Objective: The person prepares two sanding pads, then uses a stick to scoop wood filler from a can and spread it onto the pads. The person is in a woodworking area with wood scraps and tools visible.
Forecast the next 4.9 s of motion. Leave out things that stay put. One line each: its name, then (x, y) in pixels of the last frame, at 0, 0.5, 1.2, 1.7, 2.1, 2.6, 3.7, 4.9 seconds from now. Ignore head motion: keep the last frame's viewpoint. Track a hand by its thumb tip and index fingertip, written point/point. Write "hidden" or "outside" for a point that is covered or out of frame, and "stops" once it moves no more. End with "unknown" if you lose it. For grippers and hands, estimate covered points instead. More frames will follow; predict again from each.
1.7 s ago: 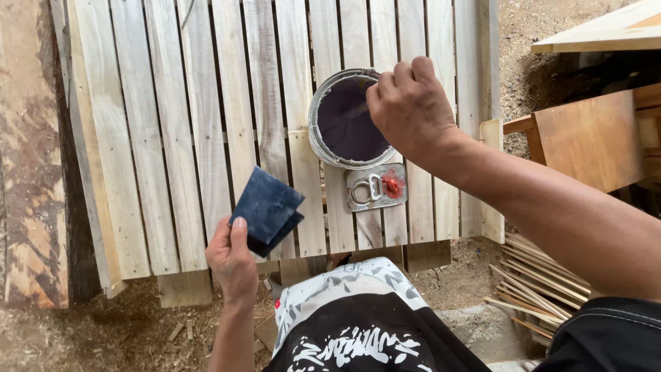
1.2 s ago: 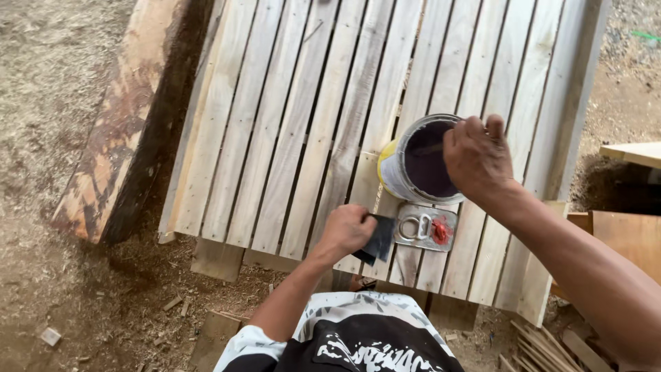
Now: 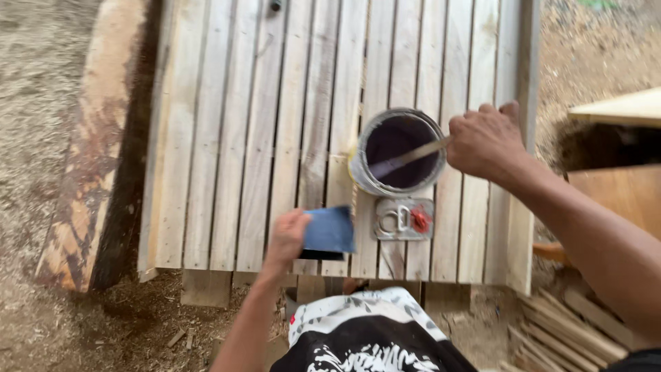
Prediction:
wooden stirring stick: (429, 149) (464, 144) (478, 138) (511, 145) (473, 163) (465, 181) (513, 196) (522, 208)
dark blue square scraper pad: (327, 229) (309, 201) (332, 181) (368, 165) (381, 174) (381, 185) (403, 209) (379, 185)
dark blue square scraper pad: (322, 255) (310, 240) (331, 219) (359, 203) (371, 215) (370, 226) (387, 247) (372, 222)
left hand: (308, 212)/(310, 226) (282, 212)/(293, 213) (306, 184)/(314, 197) (338, 163)/(346, 178) (349, 172)/(351, 193) (348, 181)/(352, 199) (366, 201)/(372, 211) (346, 189)/(352, 198)
right hand: (466, 141)/(466, 150) (514, 138)/(518, 149) (557, 138)/(561, 145) (603, 143)/(598, 146) (536, 166)/(539, 163) (542, 187)/(543, 176) (620, 197)/(632, 211) (622, 231)/(601, 214)

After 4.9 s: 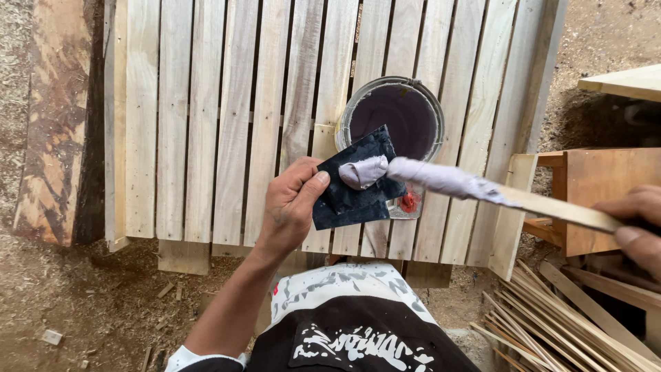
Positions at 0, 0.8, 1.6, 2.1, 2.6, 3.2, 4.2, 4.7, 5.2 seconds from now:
wooden stirring stick: (516, 198) (398, 135) (430, 137) (503, 129) (484, 169) (461, 168) (475, 173) (485, 182) (422, 124)
dark blue square scraper pad: (360, 172) (303, 191) (299, 192) (327, 162) (353, 150) (369, 171) (363, 166) (333, 179) (302, 197)
dark blue square scraper pad: (350, 214) (297, 227) (295, 229) (318, 202) (344, 192) (350, 214) (352, 209) (328, 217) (308, 233)
left hand: (323, 175)/(330, 184) (269, 196)/(282, 201) (264, 199)/(277, 205) (289, 162)/(298, 177) (315, 149)/(330, 160) (324, 169)/(344, 173) (318, 179)/(333, 186) (292, 193)/(305, 200) (259, 221)/(278, 215)
right hand: (619, 233)/(600, 212) (427, 134)/(430, 135) (483, 141)/(484, 135) (607, 149)/(600, 142) (592, 186)/(585, 173) (559, 194)/(545, 178) (563, 216)/(567, 202) (559, 253)/(551, 234) (455, 202)/(452, 203)

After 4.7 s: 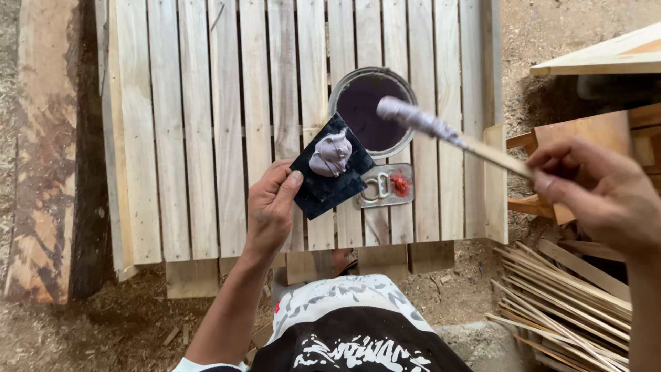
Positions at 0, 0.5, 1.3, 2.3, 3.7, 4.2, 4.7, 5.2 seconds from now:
wooden stirring stick: (465, 143) (403, 107) stops
dark blue square scraper pad: (332, 157) (306, 177) (321, 210) (346, 219) (385, 214) (387, 215) (388, 217) (393, 214)
dark blue square scraper pad: (333, 193) (316, 210) (434, 228) (435, 192) (435, 212) (422, 231) (430, 235) (435, 228)
left hand: (297, 175)/(309, 181) (270, 204)/(287, 197) (294, 230)/(305, 227) (324, 228)/(334, 228) (362, 219)/(371, 223) (364, 220)/(374, 220) (363, 221)/(374, 224) (370, 221)/(381, 224)
right hand: (540, 186)/(530, 173) (442, 160)/(440, 161) (441, 243)/(438, 240) (442, 198)/(435, 192) (453, 222)/(451, 214) (446, 233)/(440, 228) (453, 238)/(449, 233) (459, 237)/(455, 232)

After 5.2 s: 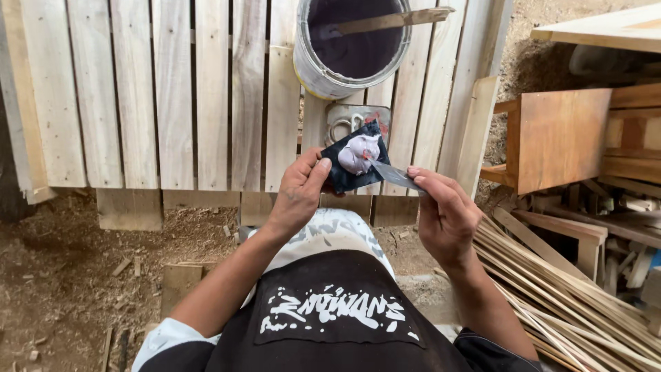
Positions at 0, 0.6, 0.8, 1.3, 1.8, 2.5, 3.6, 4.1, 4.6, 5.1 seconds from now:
dark blue square scraper pad: (354, 158) (356, 156) (356, 155) (355, 154) (297, 158) (303, 167) (347, 159) (326, 160) (306, 153) (293, 156)
dark blue square scraper pad: (398, 177) (393, 186) (392, 188) (419, 164) (409, 141) (394, 140) (382, 171) (344, 178) (312, 173) (295, 174)
left hand: (327, 164)/(339, 168) (327, 161)/(339, 169) (327, 160)/(339, 166) (324, 156)/(338, 161) (268, 165)/(283, 167) (274, 174)/(290, 177) (320, 169)/(331, 166) (303, 171)/(313, 162) (279, 164)/(290, 156) (268, 168)/(279, 162)
right hand: (421, 189)/(418, 182) (418, 191)/(412, 188) (418, 194)/(412, 191) (440, 177)/(442, 171) (418, 150)/(421, 142) (405, 146)/(405, 142) (404, 182)/(399, 172) (367, 186)/(356, 176) (346, 179)/(335, 168) (333, 178)/(320, 166)

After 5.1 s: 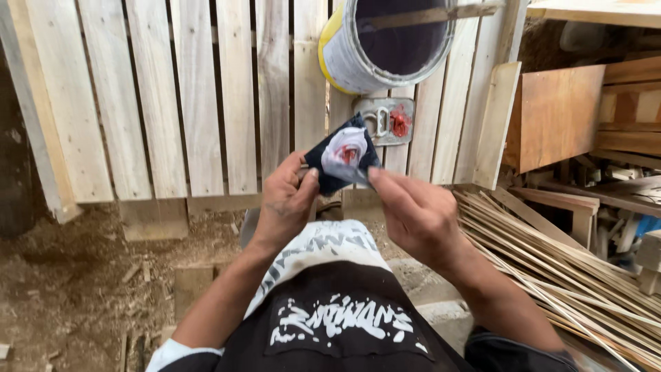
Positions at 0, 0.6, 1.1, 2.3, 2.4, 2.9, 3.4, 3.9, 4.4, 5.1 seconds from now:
dark blue square scraper pad: (341, 155) (329, 155) (322, 153) (317, 158) (315, 153) (313, 158) (312, 151) (321, 151) (315, 153) (301, 144)
dark blue square scraper pad: (352, 175) (345, 182) (323, 180) (328, 185) (331, 154) (340, 168) (329, 175) (383, 131) (367, 153) (309, 172)
left hand: (317, 168)/(326, 161) (301, 169)/(312, 157) (296, 170)/(306, 161) (289, 172)/(300, 163) (288, 177)/(300, 171) (281, 170)/(298, 162) (280, 163)/(295, 151) (288, 165)/(301, 154) (282, 168)/(298, 157) (269, 156)/(283, 143)
right hand: (390, 178)/(380, 166) (382, 179)/(368, 172) (366, 180)/(358, 172) (369, 176)/(355, 171) (371, 177)/(355, 169) (363, 179)/(346, 174) (368, 175)/(354, 168) (415, 144)/(415, 134) (390, 159)/(381, 153) (354, 153)/(335, 150)

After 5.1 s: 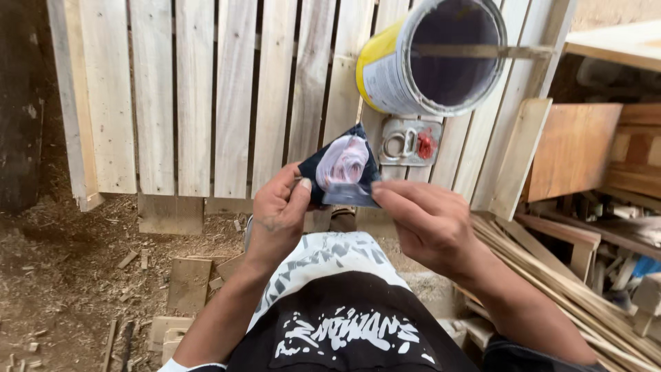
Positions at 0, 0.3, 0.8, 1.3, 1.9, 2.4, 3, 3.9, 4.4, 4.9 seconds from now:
dark blue square scraper pad: (340, 164) (339, 174) (337, 168) (327, 153) (315, 154) (317, 163) (318, 160) (311, 156) stops
dark blue square scraper pad: (350, 195) (397, 150) (382, 165) (370, 147) (346, 162) (352, 175) (372, 133) (348, 167) (319, 177) (333, 177)
left hand: (308, 173)/(322, 161) (308, 180)/(323, 169) (306, 182)/(321, 168) (294, 165)/(310, 162) (285, 175)/(299, 167) (287, 179)/(303, 166) (283, 180)/(299, 163) (281, 171)/(300, 160) (279, 172)/(295, 155) (281, 179)/(300, 167)
right hand: (397, 181)/(380, 177) (424, 159)/(427, 147) (423, 174)/(414, 169) (399, 158)/(388, 146) (381, 167)/(367, 161) (381, 174)/(364, 175) (404, 141)/(401, 131) (374, 169)/(363, 168) (363, 171)/(348, 168) (364, 181)/(352, 173)

